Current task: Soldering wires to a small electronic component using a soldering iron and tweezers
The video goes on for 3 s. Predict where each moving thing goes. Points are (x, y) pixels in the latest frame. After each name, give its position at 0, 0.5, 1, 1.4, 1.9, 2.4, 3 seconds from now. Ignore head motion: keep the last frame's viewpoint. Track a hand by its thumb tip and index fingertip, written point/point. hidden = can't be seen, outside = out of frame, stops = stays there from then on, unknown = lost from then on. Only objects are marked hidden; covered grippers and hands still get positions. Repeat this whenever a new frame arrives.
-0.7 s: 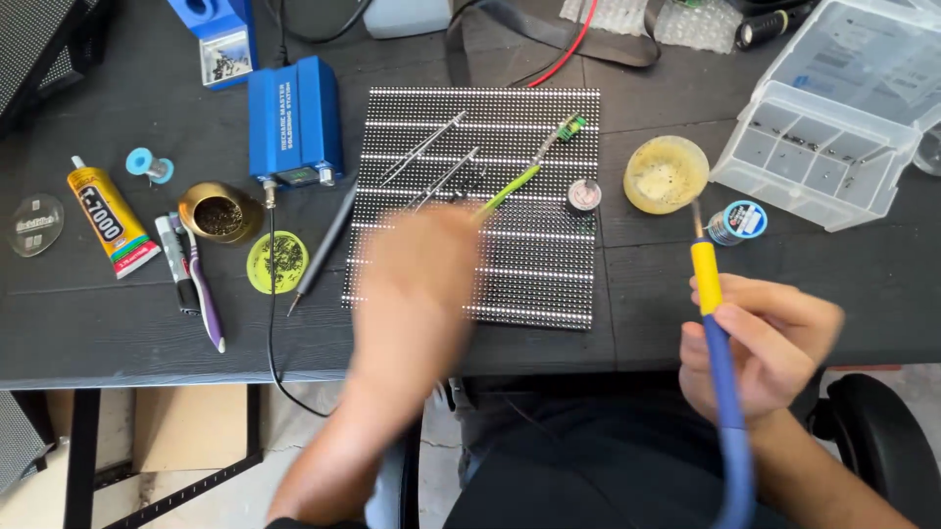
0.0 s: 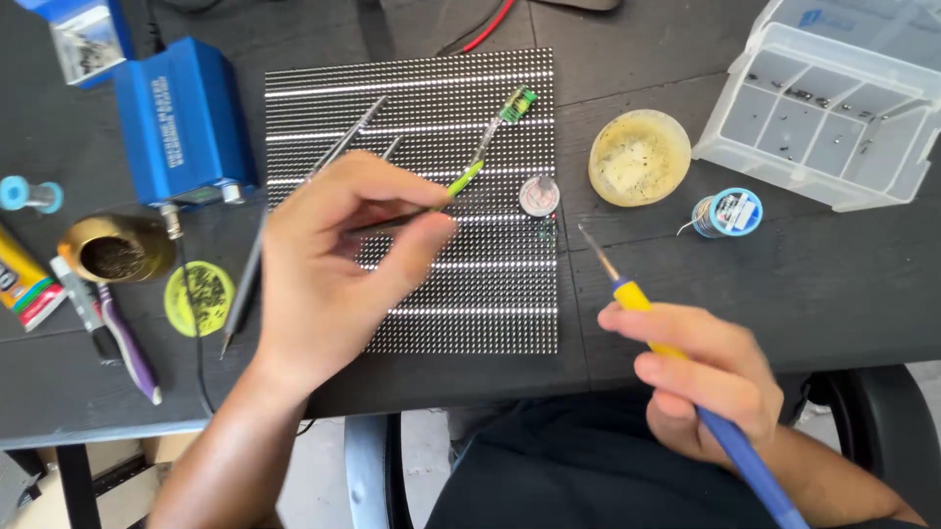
blue and yellow soldering iron: (651, 323) (639, 287) (604, 312) (603, 312) (596, 305) (588, 299) (586, 298)
black tweezers: (394, 222) (474, 188) (463, 200) (461, 196) stops
left hand: (440, 218)/(433, 200) (490, 190)/(493, 184) (483, 208)/(475, 186) (487, 204)/(479, 183) (489, 200)/(480, 179) stops
right hand: (672, 398)/(656, 364) (654, 352)/(650, 339) (604, 364)/(605, 356) (605, 358)/(587, 323) (596, 353)/(578, 325) (588, 342)/(571, 325) (587, 338)/(571, 324)

